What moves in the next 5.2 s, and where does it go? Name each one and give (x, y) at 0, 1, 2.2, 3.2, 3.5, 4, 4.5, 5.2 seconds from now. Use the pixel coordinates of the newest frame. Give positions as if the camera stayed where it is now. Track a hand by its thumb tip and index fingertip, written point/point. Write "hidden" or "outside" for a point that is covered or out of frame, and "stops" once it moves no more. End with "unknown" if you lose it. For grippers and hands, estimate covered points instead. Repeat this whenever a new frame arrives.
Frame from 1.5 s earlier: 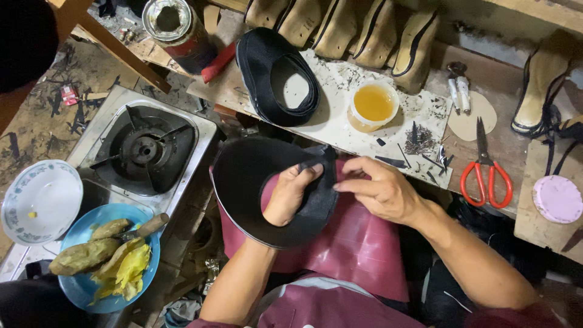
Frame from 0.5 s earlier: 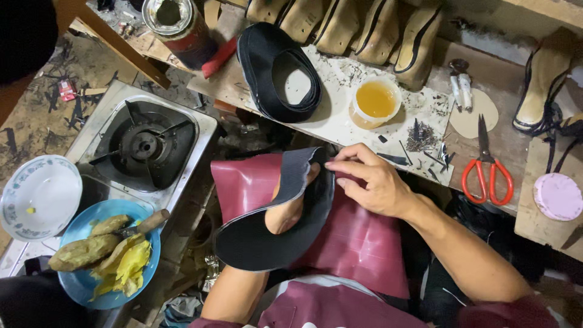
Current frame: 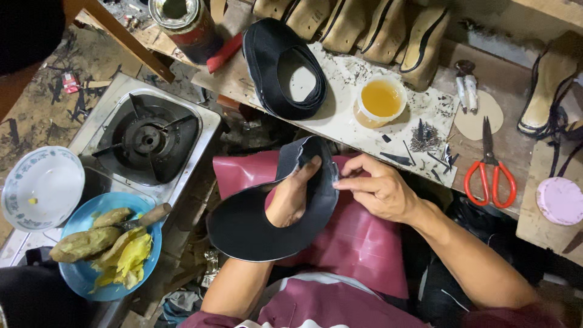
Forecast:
black shoe upper: (276, 205) (294, 206) (303, 197) (293, 189) (291, 188) (288, 193) (289, 185) (280, 187)
left hand: (317, 158)/(321, 157) (305, 157)/(302, 150) (321, 163)/(322, 152) (310, 176)/(319, 176) (308, 174)/(318, 174) (314, 167)/(326, 170) (318, 173)/(334, 175) (313, 175)/(325, 182)
right hand: (354, 190)/(335, 184) (363, 156)/(364, 146) (354, 179)/(336, 172) (370, 125)/(381, 101) (369, 157)/(368, 148) (360, 191)/(342, 185) (351, 194)/(343, 172) (362, 197)/(345, 189)

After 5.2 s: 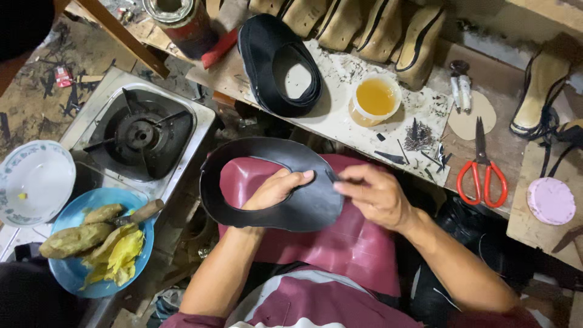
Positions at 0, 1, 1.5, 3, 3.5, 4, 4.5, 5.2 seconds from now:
black shoe upper: (275, 185) (282, 195) (305, 206) (310, 184) (297, 180) (301, 177) (296, 169) (297, 164)
left hand: (308, 174)/(320, 181) (292, 162)/(298, 152) (321, 179)/(332, 168) (319, 170)/(327, 178) (316, 171)/(323, 184) (317, 171)/(318, 193) (320, 169)/(328, 171) (322, 177)/(331, 176)
right hand: (356, 197)/(339, 188) (367, 124)/(376, 118) (357, 173)/(340, 161) (342, 196)/(340, 165) (367, 134)/(373, 122) (349, 193)/(333, 184) (339, 199)/(337, 175) (348, 208)/(337, 201)

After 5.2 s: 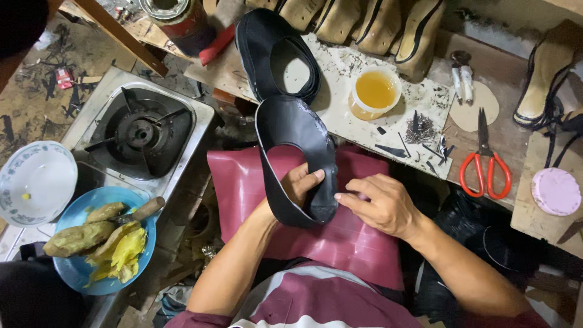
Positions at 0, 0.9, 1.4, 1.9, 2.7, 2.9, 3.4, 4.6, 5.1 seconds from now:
black shoe upper: (297, 159) (289, 164) (396, 186) (429, 311) outside outside hidden hidden hidden
black shoe upper: (276, 56) (276, 56) (276, 56) (276, 56) (276, 56) (276, 56) (276, 56) (287, 217) (310, 234)
left hand: (322, 173)/(331, 171) (327, 161)/(334, 154) (357, 236)/(354, 228) outside outside/(409, 327) (356, 305)/(366, 293) (307, 201)/(310, 178) (309, 179)/(310, 174) (329, 196)/(330, 196)
right hand: (349, 203)/(337, 195) (326, 229)/(372, 184) (430, 265)/(487, 243) outside outside outside (373, 318)/(384, 307) (386, 215)/(394, 195) (357, 199)/(359, 177)

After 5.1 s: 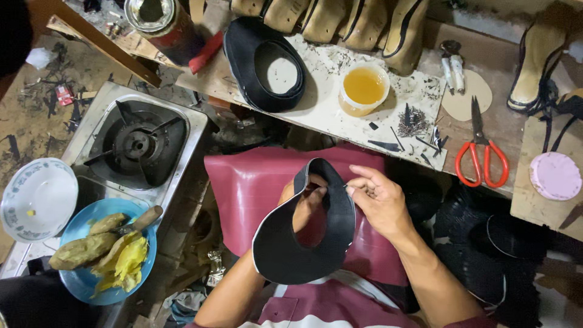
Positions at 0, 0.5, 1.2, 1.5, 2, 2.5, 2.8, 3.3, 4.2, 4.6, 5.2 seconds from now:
black shoe upper: (304, 224) (287, 220) (300, 234) (274, 216) (262, 205) (259, 183) (265, 173) (267, 175) (271, 193) (268, 194) (276, 199)
left hand: (322, 188)/(323, 187) (335, 202)/(324, 205) (321, 197)/(322, 186) (314, 200)/(314, 182) (297, 189)/(301, 176) (296, 184)/(305, 161) (303, 181)/(315, 157) (308, 180)/(321, 156) (297, 172)/(300, 155) (292, 175)/(292, 154) (312, 169)/(312, 154)
right hand: (350, 190)/(352, 169) (343, 200)/(343, 177) (346, 191)/(342, 162) (335, 182)/(339, 156) (355, 113)/(367, 88) (364, 118)/(372, 109) (347, 179)/(325, 166) (353, 170)/(329, 165) (365, 158)/(351, 150) (361, 120)/(368, 89) (342, 187)/(322, 172)

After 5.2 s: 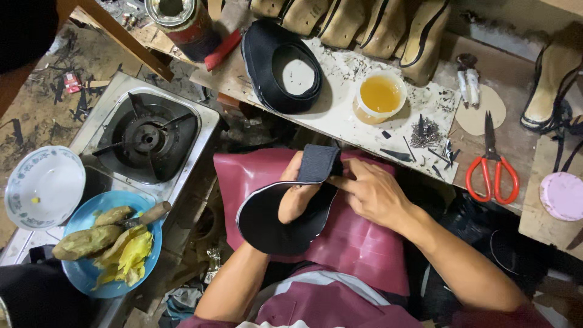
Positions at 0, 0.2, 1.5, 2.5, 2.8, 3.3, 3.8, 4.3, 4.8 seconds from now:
black shoe upper: (287, 204) (301, 205) (288, 191) (306, 214) (276, 215) (280, 184) (276, 204) (287, 214) (295, 195)
left hand: (321, 175)/(322, 160) (328, 178)/(324, 159) (299, 172)/(296, 143) (326, 193)/(310, 175) (315, 187)/(314, 182) (303, 181)/(305, 178) (320, 178)/(327, 182) (320, 175)/(329, 185) (306, 172)/(305, 156)
right hand: (349, 195)/(330, 179) (348, 203)/(330, 191) (352, 197)/(342, 180) (332, 183)/(339, 151) (354, 138)/(365, 114) (376, 123)/(388, 116) (346, 188)/(335, 168) (355, 195)/(338, 186) (373, 159)/(362, 149)

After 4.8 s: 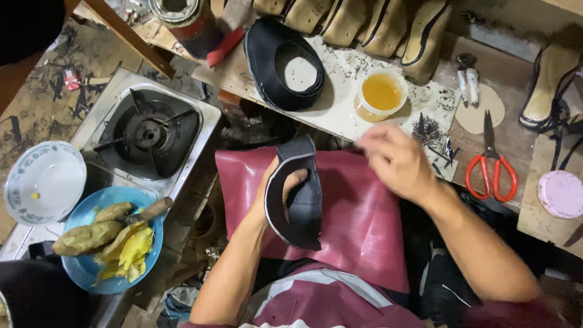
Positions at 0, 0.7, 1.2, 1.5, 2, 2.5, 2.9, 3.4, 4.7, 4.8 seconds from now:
black shoe upper: (294, 193) (278, 214) (283, 215) (301, 189) (287, 208) (305, 208) (304, 210) (296, 205) (282, 198) (284, 199)
left hand: (306, 170)/(305, 155) (305, 173)/(308, 176) (310, 162)/(312, 175) (287, 154)/(286, 138) (295, 162)/(294, 159) (306, 164)/(311, 165) (316, 171)/(331, 176) (315, 174)/(324, 178) (306, 182)/(313, 188) (311, 184)/(318, 187)
right hand: (372, 158)/(361, 147) (357, 171)/(351, 157) (354, 196)/(335, 189) (376, 140)/(372, 127) (370, 129)/(377, 124) (355, 194)/(333, 187) (339, 196)/(337, 167) (351, 199)/(333, 190) (371, 150)/(373, 147) (362, 183)/(355, 173)

